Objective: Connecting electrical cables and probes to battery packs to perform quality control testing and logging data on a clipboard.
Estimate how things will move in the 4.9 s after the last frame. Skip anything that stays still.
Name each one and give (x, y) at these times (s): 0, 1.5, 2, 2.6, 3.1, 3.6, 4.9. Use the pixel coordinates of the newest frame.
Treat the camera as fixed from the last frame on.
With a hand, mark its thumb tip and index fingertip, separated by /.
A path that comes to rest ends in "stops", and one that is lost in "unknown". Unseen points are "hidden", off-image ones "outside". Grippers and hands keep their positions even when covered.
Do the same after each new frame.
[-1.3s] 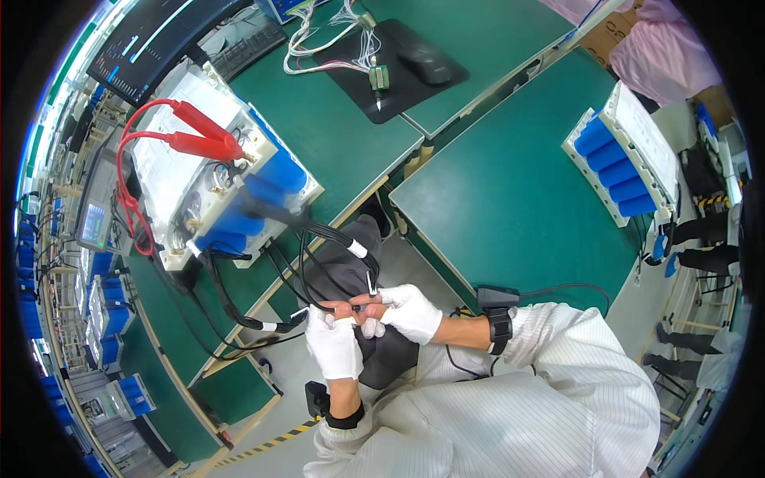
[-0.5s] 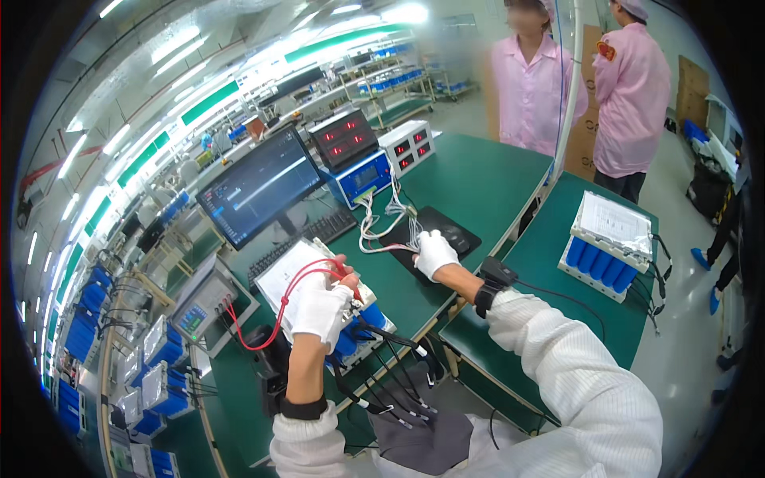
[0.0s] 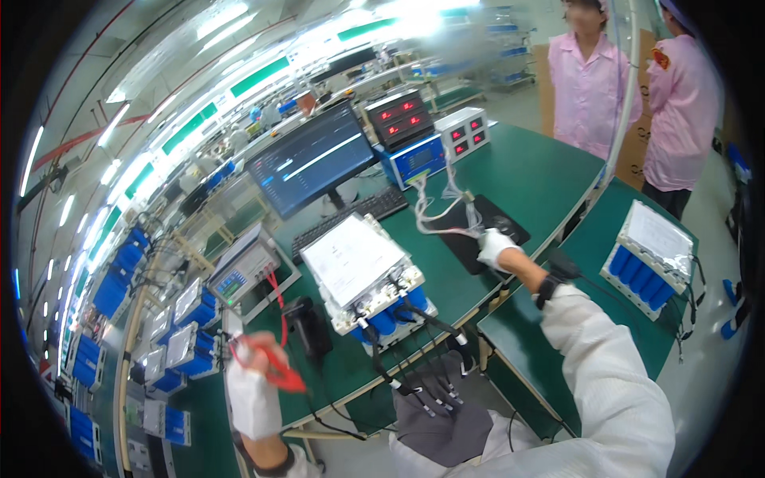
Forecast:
paper form in plastic sleeve: (353, 258) (531, 368) (516, 362) (515, 362) (515, 361) (514, 361) (361, 273)
pen: (496, 274) (604, 332) (566, 373) (574, 382) (572, 383) (571, 381) hidden
left hand: (261, 350)/(272, 342) (514, 401)/(511, 401) (509, 405)/(504, 402) (505, 408)/(501, 407) (506, 405)/(503, 405) (507, 404)/(503, 403) (413, 385)/(407, 372)
right hand: (487, 255)/(490, 240) (613, 316)/(589, 323) (547, 374)/(546, 371) (542, 376)/(554, 379) (543, 377)/(554, 379) (544, 376)/(554, 378) (601, 264)/(599, 256)

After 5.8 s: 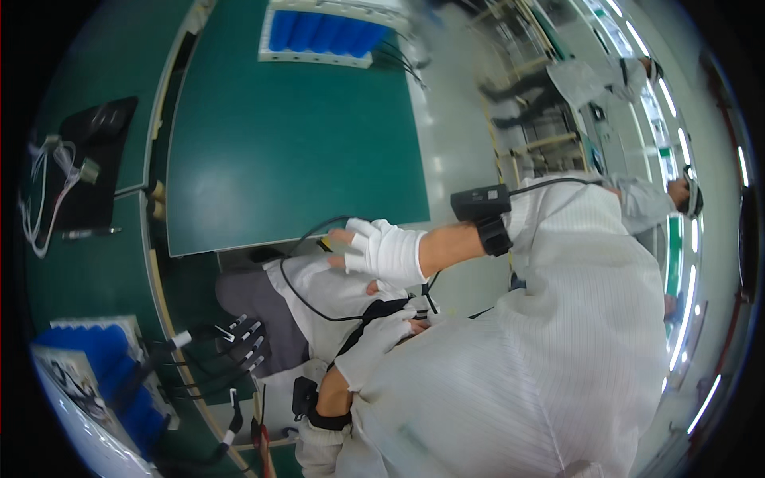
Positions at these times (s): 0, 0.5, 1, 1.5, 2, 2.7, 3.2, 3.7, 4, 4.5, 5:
blue battery pack with black cables: (105, 382) (105, 382) (105, 382) (105, 382) (105, 382) (100, 381) (128, 355) (413, 109) (355, 110) (338, 93) (338, 93)
paper form in plastic sleeve: hidden hidden hidden hidden hidden (90, 401) (112, 371) (415, 100) (360, 105) (356, 66) (356, 66)
left hand: (413, 345)/(424, 332) (453, 452)/(456, 438) (482, 462)/(485, 442) outside unknown
right hand: (371, 283)/(341, 258) (480, 329)/(475, 321) (416, 317)/(385, 301) (440, 372)/(434, 369) unknown

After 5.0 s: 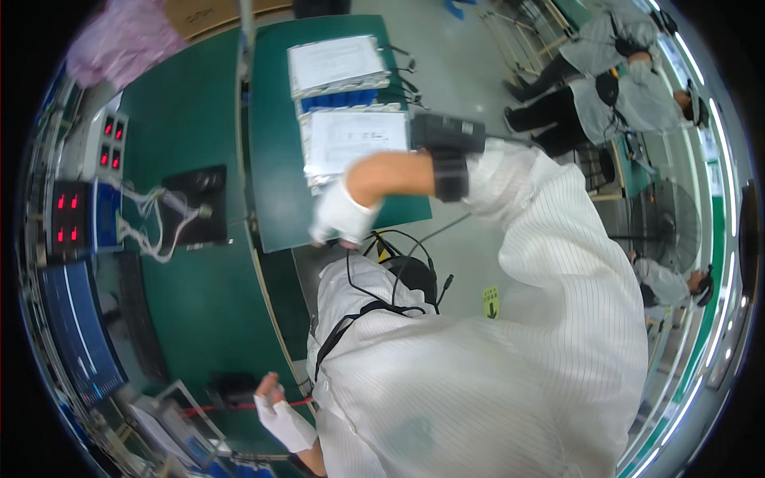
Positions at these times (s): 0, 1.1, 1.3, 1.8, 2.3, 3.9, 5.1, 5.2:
blue battery pack with form on top: hidden outside outside outside outside outside (198, 342) (194, 342)
left hand: (279, 393)/(275, 379) (358, 413)/(357, 410) (345, 434)/(341, 431) outside outside outside (228, 397)/(226, 380) (224, 394)/(222, 377)
right hand: (350, 247)/(319, 246) (301, 317)/(302, 312) (205, 408)/(207, 403) unknown

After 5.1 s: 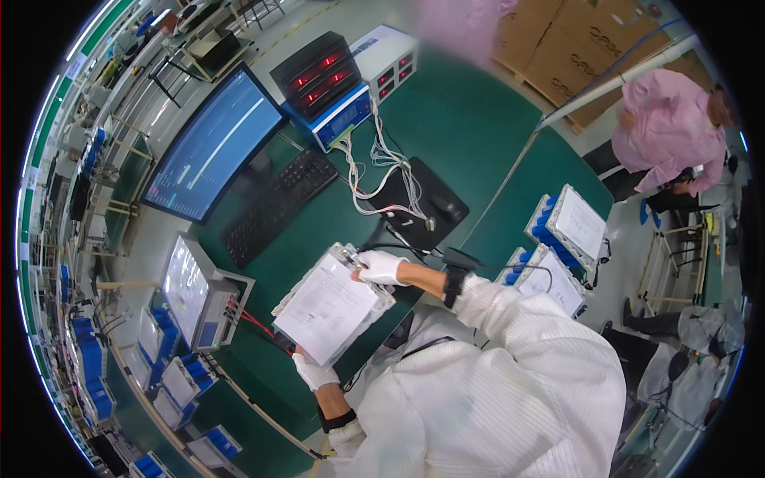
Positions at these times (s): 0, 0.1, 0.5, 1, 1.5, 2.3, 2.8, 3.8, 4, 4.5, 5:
white wire harness connector: (405, 165) (405, 165) (405, 165) (403, 157) (398, 164) (367, 173) (366, 172) (373, 194) (376, 194) hidden hidden
white and pink wire harness connector: (430, 223) (430, 223) (430, 223) (430, 223) (430, 223) hidden hidden (417, 200) (405, 198) (386, 206) (380, 204)
left hand: (296, 350)/(304, 335) (293, 344)/(302, 330) (294, 311)/(286, 290) (323, 185)/(341, 190) (349, 192)/(353, 195) (363, 186)/(361, 186) (364, 183)/(364, 188) (367, 203)/(377, 216) (381, 210)/(379, 218) stops
right hand: (354, 279)/(361, 273) (344, 270)/(353, 268) (360, 218)/(364, 219) (399, 170)/(402, 154) (399, 176)/(396, 165) (372, 162)/(358, 164) (369, 166)/(358, 167) (421, 189)/(413, 189) (412, 186)/(397, 190) (395, 190)/(380, 195) (394, 192)/(380, 195)

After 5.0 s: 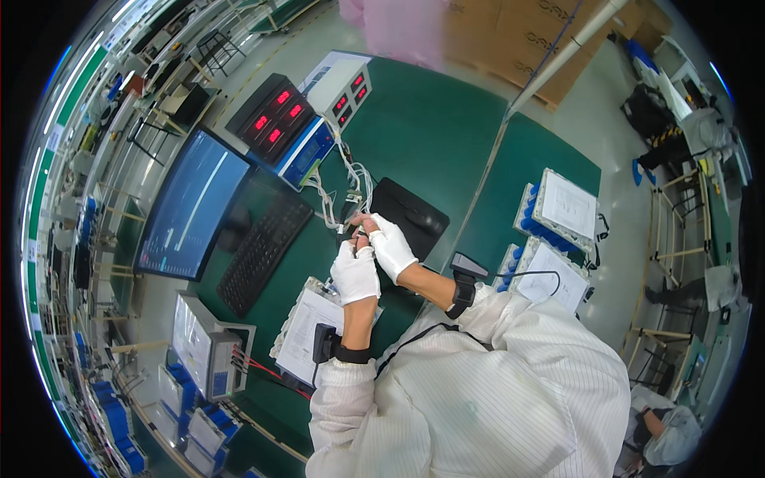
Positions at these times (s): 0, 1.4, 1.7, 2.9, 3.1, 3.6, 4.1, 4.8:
white and pink wire harness connector: (360, 233) (406, 247) stops
black barcode scanner: hidden (301, 380) (313, 391) (292, 376) stops
left hand: (361, 238)/(360, 245) (318, 382)/(303, 378) (327, 400)/(322, 392) (314, 363)/(298, 362) stops
right hand: (366, 221)/(354, 226) (425, 226)/(417, 208) stops

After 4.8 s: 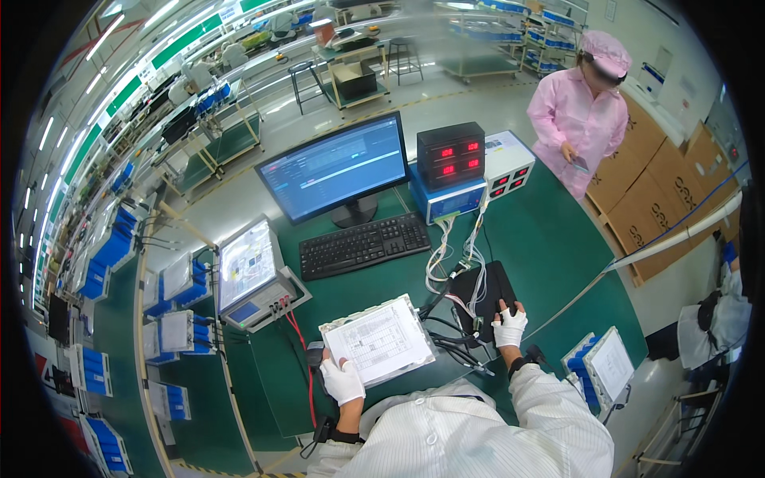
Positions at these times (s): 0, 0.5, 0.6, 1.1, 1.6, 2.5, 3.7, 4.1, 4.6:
left hand: (343, 363)/(326, 351) (342, 363)/(326, 350) (342, 363)/(325, 351) (341, 363)/(325, 350) (342, 362)/(326, 351) (344, 363)/(328, 352) (355, 350)/(338, 345) (343, 360)/(327, 351) (324, 367)/(306, 354)

